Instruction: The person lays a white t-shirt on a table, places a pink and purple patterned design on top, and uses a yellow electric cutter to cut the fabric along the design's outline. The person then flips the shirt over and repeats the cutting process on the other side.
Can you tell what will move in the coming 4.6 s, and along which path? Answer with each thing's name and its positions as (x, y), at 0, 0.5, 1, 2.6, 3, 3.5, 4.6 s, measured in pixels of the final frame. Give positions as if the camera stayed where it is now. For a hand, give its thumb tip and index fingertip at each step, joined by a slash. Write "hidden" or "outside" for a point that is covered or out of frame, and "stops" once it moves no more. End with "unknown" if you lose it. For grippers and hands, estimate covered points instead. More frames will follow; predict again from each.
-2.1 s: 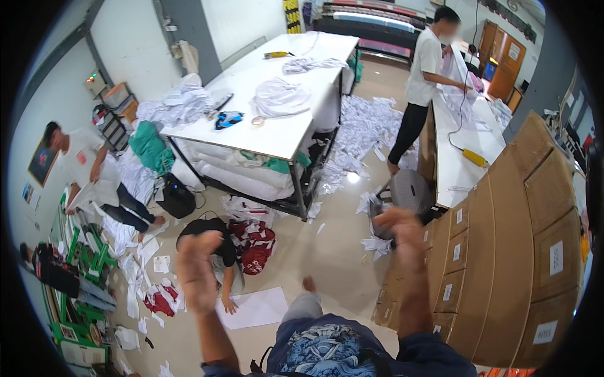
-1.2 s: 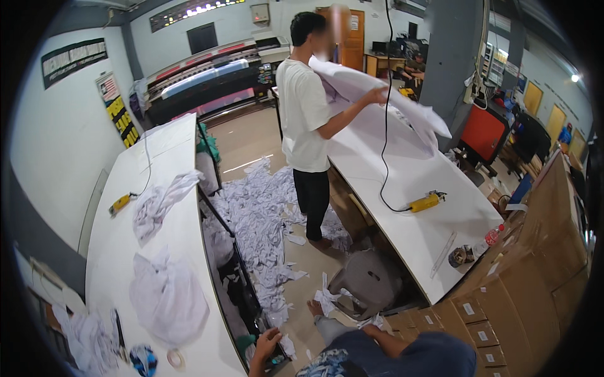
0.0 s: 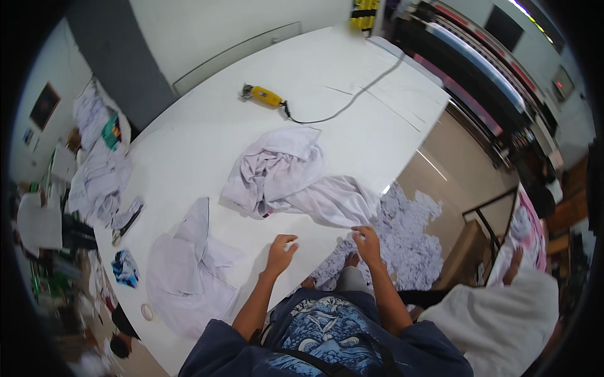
white fabric with pink and purple jersey print: (288, 181) (293, 177) (286, 185) (247, 240) (228, 232) (265, 218) (284, 206)
yellow electric cutter: (264, 96) (264, 96) (269, 97) (320, 98) stops
left hand: (297, 246)/(295, 239) (303, 224)/(291, 224) (309, 222)/(298, 225) (239, 275)/(238, 267) (185, 273)/(176, 268) (235, 284)/(227, 275) (239, 272)/(241, 253)
right hand: (354, 235)/(354, 229) (325, 167)/(321, 158) (351, 112)/(344, 110) (275, 235)/(275, 223) (289, 160)/(284, 165) (340, 166)/(341, 166) (365, 124)/(355, 129)

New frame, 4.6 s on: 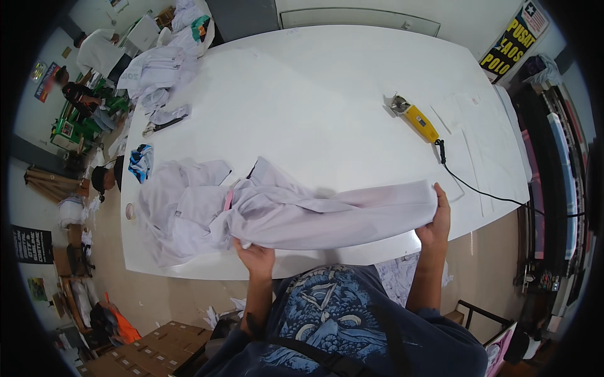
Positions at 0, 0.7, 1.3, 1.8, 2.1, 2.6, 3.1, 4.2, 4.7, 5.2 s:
white fabric with pink and purple jersey print: (307, 215) (266, 187) (265, 202) (275, 204) (252, 119) (275, 125) (293, 125) (311, 128) (305, 134) (300, 136)
yellow electric cutter: (418, 121) (418, 121) (418, 121) (418, 121) (418, 121) (418, 121) (418, 121) (434, 125) (453, 143) (456, 151)
left hand: (233, 234)/(247, 217) (225, 205)/(225, 197) (195, 231)/(206, 229) (127, 157)/(127, 158) (60, 153)/(57, 149) (84, 225)/(80, 231) (148, 218)/(150, 217) (354, 227)/(338, 205) (363, 219)/(348, 197) (345, 213)/(334, 198)
right hand: (439, 186)/(427, 183) (373, 182)/(377, 173) (406, 177)/(395, 170) (446, 68)/(436, 67) (530, 58)/(522, 48) (511, 146)/(501, 139) (430, 193)/(427, 192) (418, 140)/(427, 128) (436, 140)/(438, 135) (435, 164)/(438, 158)

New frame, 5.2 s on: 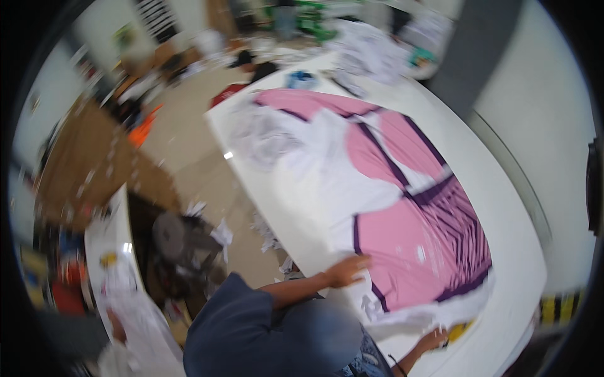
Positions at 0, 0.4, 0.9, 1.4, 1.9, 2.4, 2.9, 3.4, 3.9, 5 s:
white fabric with pink and purple jersey print: (401, 207) (397, 209) (410, 216) (400, 240) (419, 208) (455, 192) (428, 190) (418, 195) (418, 207) (418, 214)
yellow electric cutter: (458, 332) (465, 325) (465, 325) (465, 325) (465, 325) (465, 325) (465, 325) (465, 325) (468, 325) (456, 356)
left hand: (362, 279)/(370, 264) (338, 268)/(329, 278) (358, 235)/(363, 248) (300, 104)/(314, 109) (356, 66)/(358, 70) (320, 55)/(328, 57) (326, 122)/(326, 124) (302, 146)/(297, 145) (287, 165)/(278, 155) (389, 341)/(404, 334)
right hand: (437, 325)/(443, 325) (373, 315)/(370, 322) (401, 343)/(410, 333) outside (532, 278)/(530, 272) (494, 340)/(498, 332) (444, 316)/(444, 312) (430, 328)/(429, 327) (425, 344)/(426, 350) (441, 360)/(438, 353)

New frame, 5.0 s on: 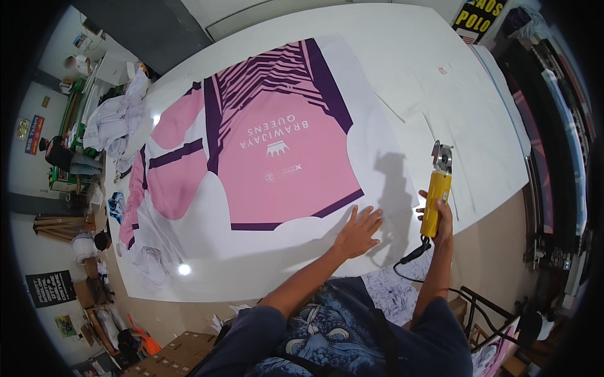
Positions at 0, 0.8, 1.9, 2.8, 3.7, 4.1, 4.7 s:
yellow electric cutter: (436, 196) (356, 312) (302, 255) (276, 233) (276, 196) (270, 187) (282, 166)
left hand: (378, 242)/(381, 220) (299, 240)/(296, 222) (300, 242)/(301, 226) (302, 242)/(302, 226) (304, 242)/(304, 226) stops
right hand: (438, 198)/(430, 191) (385, 283)/(400, 254) (388, 229)/(396, 195) (380, 214)/(388, 181) (362, 179)/(377, 150) (356, 170)/(375, 142) (356, 151)/(381, 127)

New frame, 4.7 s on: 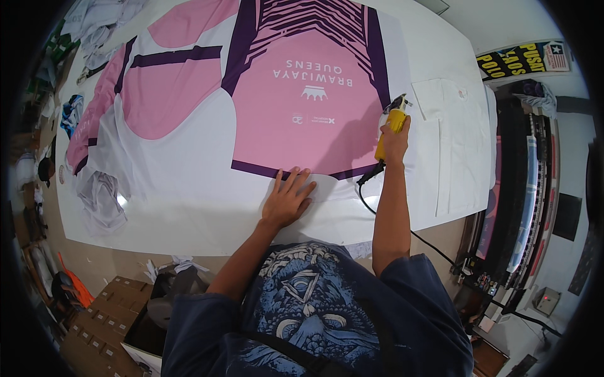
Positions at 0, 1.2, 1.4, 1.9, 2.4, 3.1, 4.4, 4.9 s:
white fabric with pink and purple jersey print: (264, 99) (267, 88) (268, 86) (266, 86) (265, 85) (265, 89) (257, 76) (262, 66)
yellow electric cutter: (394, 124) (414, 120) (414, 113) (409, 79) (400, 45) (389, 13) (422, 194) (417, 171)
left hand: (311, 201)/(314, 184) (297, 202)/(301, 184) (296, 203)/(301, 184) (295, 207)/(299, 187) (293, 212)/(298, 193) (297, 220)/(300, 199) (292, 195)/(296, 175) (290, 190)/(290, 169)
right hand: (384, 128)/(410, 117) (398, 136)/(411, 112) (397, 130)/(410, 107) (392, 95)/(407, 74) (386, 59)/(400, 42) (382, 23)/(393, 10) (400, 193)/(407, 182) (397, 165)/(403, 157)

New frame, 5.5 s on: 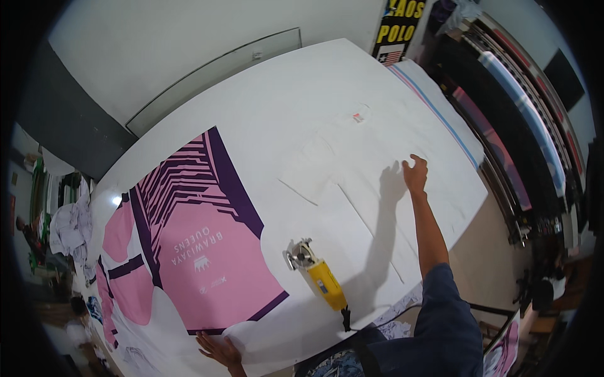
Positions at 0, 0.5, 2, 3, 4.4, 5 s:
white fabric with pink and purple jersey print: (184, 259) (178, 255) (167, 265) (148, 280) (178, 255) (137, 291)
plain white t-shirt: (377, 179) (379, 139) hidden hidden hidden hidden
left hand: (225, 336)/(201, 332) (223, 341)/(204, 336) (232, 314)/(211, 312) (258, 304)/(244, 296) (330, 293)/(305, 272) (206, 348)/(195, 353)
right hand: (403, 161)/(412, 155) (368, 110)/(381, 104) (303, 234)/(304, 228) (282, 257)/(280, 243) (270, 151)/(264, 139) (217, 333)/(208, 326)

